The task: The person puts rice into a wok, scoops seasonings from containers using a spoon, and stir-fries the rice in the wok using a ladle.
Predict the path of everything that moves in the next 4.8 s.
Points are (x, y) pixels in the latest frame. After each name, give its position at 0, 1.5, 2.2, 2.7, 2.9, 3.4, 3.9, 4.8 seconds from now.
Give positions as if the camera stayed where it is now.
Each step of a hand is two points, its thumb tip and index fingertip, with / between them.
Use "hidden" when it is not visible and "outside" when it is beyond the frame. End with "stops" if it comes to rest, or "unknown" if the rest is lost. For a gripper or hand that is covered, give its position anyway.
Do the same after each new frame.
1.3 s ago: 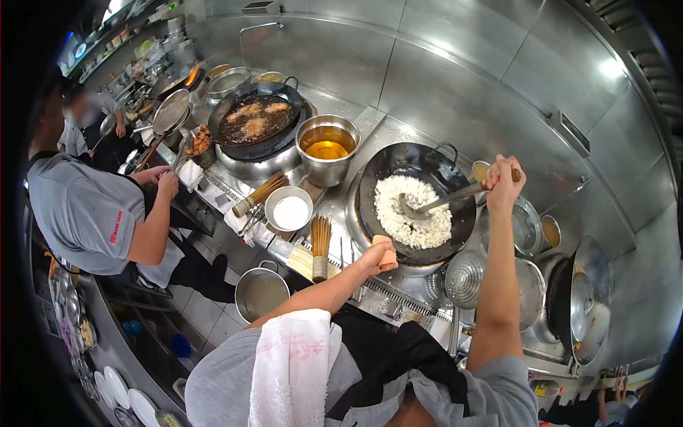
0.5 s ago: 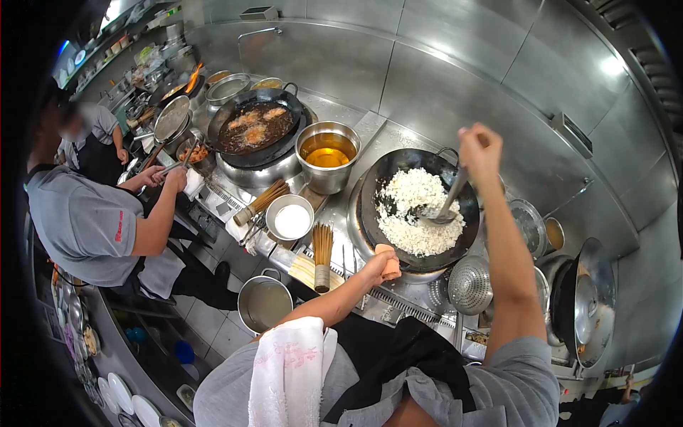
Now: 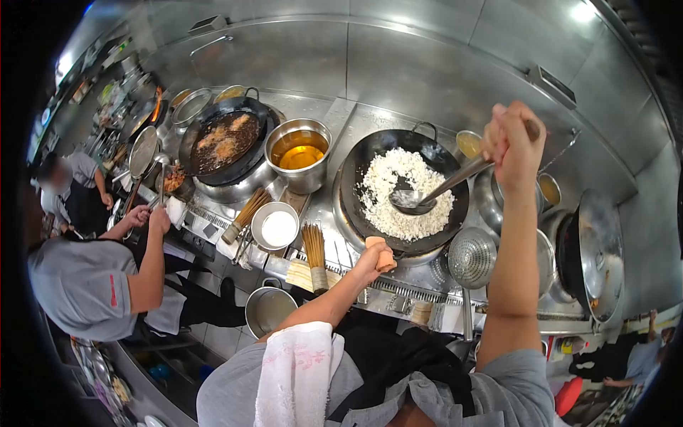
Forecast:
black wok of rice: (406, 192) (409, 200) (411, 202) (414, 190) (405, 192) (395, 217) (403, 213) (396, 222)
metal ladle with wooden handle: (445, 187) (406, 255) (406, 255) (429, 237) (432, 220) (439, 190) (452, 206) (453, 186)
folded orange cloth: (381, 253) (365, 272) (365, 270) (382, 252) (380, 252) (372, 288) (373, 277) (363, 303)
left hand: (386, 240)/(388, 245) (371, 261)/(368, 260) (373, 259)/(370, 260) (389, 239)/(386, 240) (386, 238)/(385, 239) (378, 272)/(381, 275) (379, 262)/(380, 269) (369, 288)/(372, 293)
right hand: (499, 105)/(510, 134) (426, 321)/(423, 324) (419, 329)/(416, 335) (468, 304)/(456, 289) (467, 263)/(475, 247) (492, 39)/(492, 73) (503, 72)/(514, 111) (515, 108)/(522, 133)

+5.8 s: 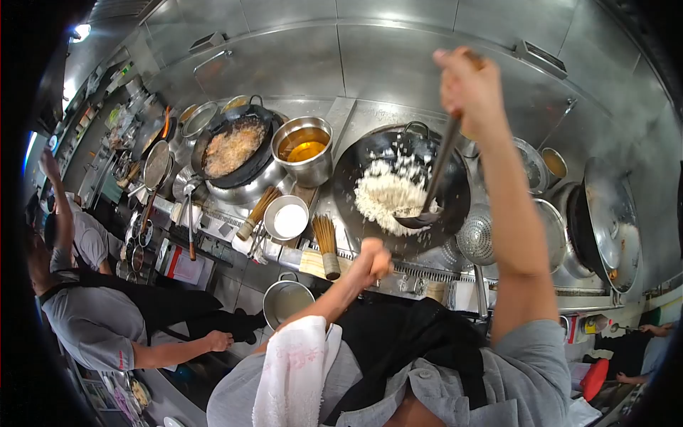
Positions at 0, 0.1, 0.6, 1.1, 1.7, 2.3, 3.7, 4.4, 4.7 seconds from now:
black wok of rice: (401, 191) (401, 185) (402, 189) (398, 192) (399, 171) (399, 171) (400, 182) (400, 192) (398, 198)
metal ladle with wooden handle: (438, 176) (420, 171) (419, 159) (426, 156) (420, 148) (417, 151) (411, 166) (448, 164) (447, 149)
folded orange cloth: (377, 256) (381, 244) (376, 257) (372, 269) (380, 229) (381, 230) (385, 244) (378, 264) (367, 279)
left hand: (380, 241)/(383, 249) (387, 228)/(390, 238) (379, 242)/(385, 252) (375, 255)/(381, 258) (385, 217)/(387, 222) (385, 218)/(388, 223) (387, 229)/(391, 236) (382, 249)/(386, 257) (377, 268)/(380, 273)
right hand: (434, 57)/(448, 75) (421, 89)/(431, 102) (426, 89)/(437, 107) (454, 89)/(463, 108) (441, 64)/(456, 84) (389, 94)/(402, 105) (420, 70)/(430, 97) (448, 48)/(463, 68) (467, 53)/(480, 73)

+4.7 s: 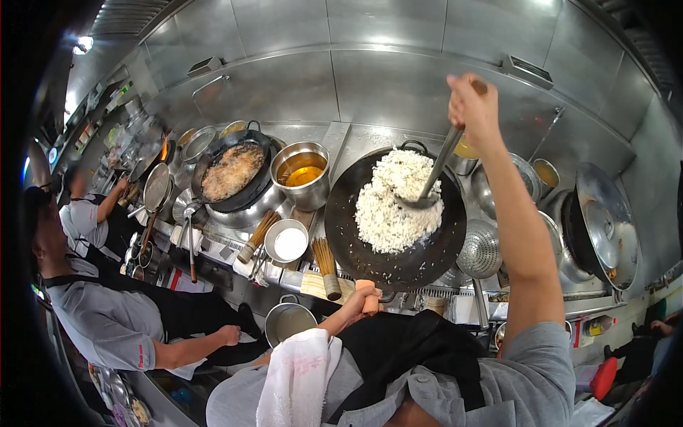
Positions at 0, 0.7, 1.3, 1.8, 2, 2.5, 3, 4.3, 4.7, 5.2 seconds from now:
black wok of rice: (395, 218) (397, 204) (399, 194) (399, 193) (396, 192) (396, 193) (396, 192) (396, 205) (394, 220) (395, 211)
metal ladle with wooden handle: (439, 168) (407, 190) (421, 179) (412, 163) (392, 167) (401, 167) (399, 139) (427, 170) (432, 159) (432, 186)
folded orange cloth: (368, 297) (382, 263) (382, 250) (384, 250) (384, 251) (383, 251) (384, 250) (382, 271) (366, 300) (376, 285)
left hand: (377, 286)/(380, 290) (385, 248)/(390, 255) (386, 232)/(388, 240) (388, 241)/(388, 242) (388, 241)/(387, 242) (388, 239)/(388, 242) (389, 241)/(389, 242) (387, 256)/(389, 259) (372, 288)/(377, 293) (377, 269)/(383, 276)
right hand: (451, 76)/(464, 95) (415, 117)/(425, 134) (449, 119)/(458, 134) (410, 104)/(421, 117) (404, 111)/(414, 123) (414, 90)/(430, 105) (424, 88)/(435, 103) (473, 72)/(473, 99) (479, 62)/(468, 85) (494, 84)/(480, 107)

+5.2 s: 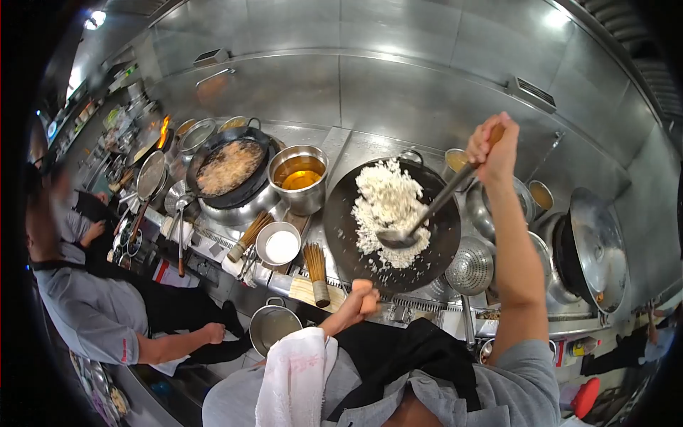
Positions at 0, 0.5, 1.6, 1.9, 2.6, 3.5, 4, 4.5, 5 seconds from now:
black wok of rice: (392, 224) (393, 209) (394, 205) (395, 207) (392, 221) (393, 224) (397, 219) (398, 208) (394, 207)
metal ladle with wooden handle: (435, 205) (407, 192) (410, 182) (417, 181) (426, 190) (453, 196) (424, 212) (459, 184) (403, 188)
folded orange cloth: (367, 296) (374, 262) (374, 260) (375, 261) (374, 285) (364, 296) (376, 273) (377, 264) (378, 263)
left hand: (370, 280)/(375, 288) (379, 254)/(379, 256) (380, 250)/(380, 252) (380, 252)/(381, 254) (377, 269)/(380, 276) (370, 283)/(372, 289) (380, 259)/(383, 268) (379, 248)/(381, 253) (383, 252)/(382, 252)
right hand: (507, 110)/(491, 132) (470, 124)/(456, 140) (441, 82)/(434, 105) (460, 99)/(452, 120) (481, 109)/(467, 131) (483, 77)/(482, 109) (433, 112)/(445, 136) (522, 82)/(535, 111) (412, 145)/(421, 159)

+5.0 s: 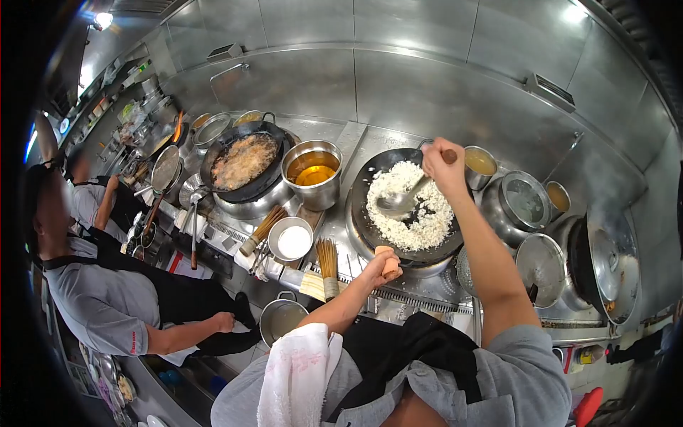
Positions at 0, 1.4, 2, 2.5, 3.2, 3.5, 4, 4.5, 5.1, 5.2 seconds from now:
black wok of rice: (408, 206) (409, 214) (389, 235) (394, 230) (406, 222) (403, 211) (408, 206) (410, 204) (413, 214) (411, 222)
metal ladle with wooden handle: (414, 190) (423, 210) (435, 200) (434, 214) (417, 204) (449, 213) (423, 188) (422, 183) (440, 194) (452, 200)
folded orange cloth: (390, 263) (389, 273) (357, 307) (363, 300) (377, 289) (380, 266) (387, 262) (387, 262) (386, 278) (383, 297)
left hand: (394, 251)/(394, 252) (397, 262)/(396, 269) (368, 292)/(372, 297) (369, 285)/(373, 291) (383, 279)/(385, 283) (385, 253)/(386, 259) (391, 249)/(392, 254) (392, 248)/(394, 253) (394, 265)/(394, 268) (392, 279)/(391, 283)
right hand: (424, 145)/(434, 160) (434, 126)/(442, 141) (493, 99)/(505, 120) (496, 96)/(508, 121) (454, 142)/(462, 162) (518, 87)/(531, 110) (464, 117)/(475, 138) (430, 134)/(437, 150) (486, 100)/(495, 118) (497, 68)/(506, 92)

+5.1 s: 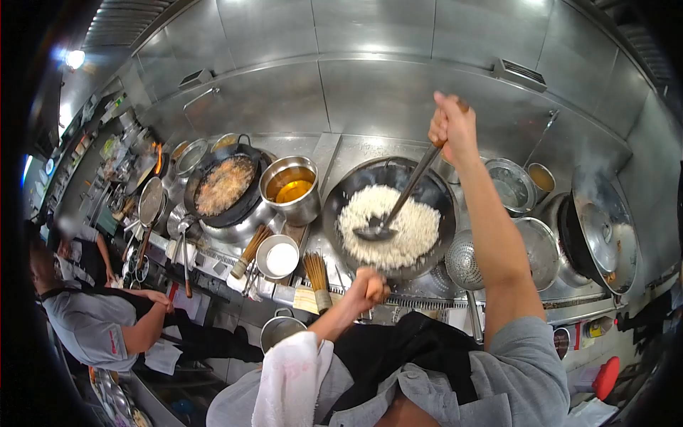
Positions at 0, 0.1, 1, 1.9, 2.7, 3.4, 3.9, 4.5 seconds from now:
black wok of rice: (390, 218) (388, 226) (379, 231) (382, 225) (377, 207) (376, 203) (381, 204) (388, 208)
metal ladle with wooden handle: (406, 195) (412, 200) (414, 222) (385, 226) (375, 198) (331, 172) (370, 191) (418, 161)
folded orange cloth: (371, 284) (370, 302) (363, 301) (366, 288) (369, 266) stops
left hand: (377, 270)/(378, 273) (377, 284)/(376, 288) (368, 289)/(370, 296) (368, 274)/(371, 281) (373, 253)/(375, 258) stops
right hand: (439, 93)/(452, 110) (440, 59)/(455, 82) (448, 94)/(468, 115) (394, 89)/(417, 109) (423, 107)/(425, 124) (338, 108)/(351, 125) (382, 144)/(390, 159) (472, 96)/(480, 114)

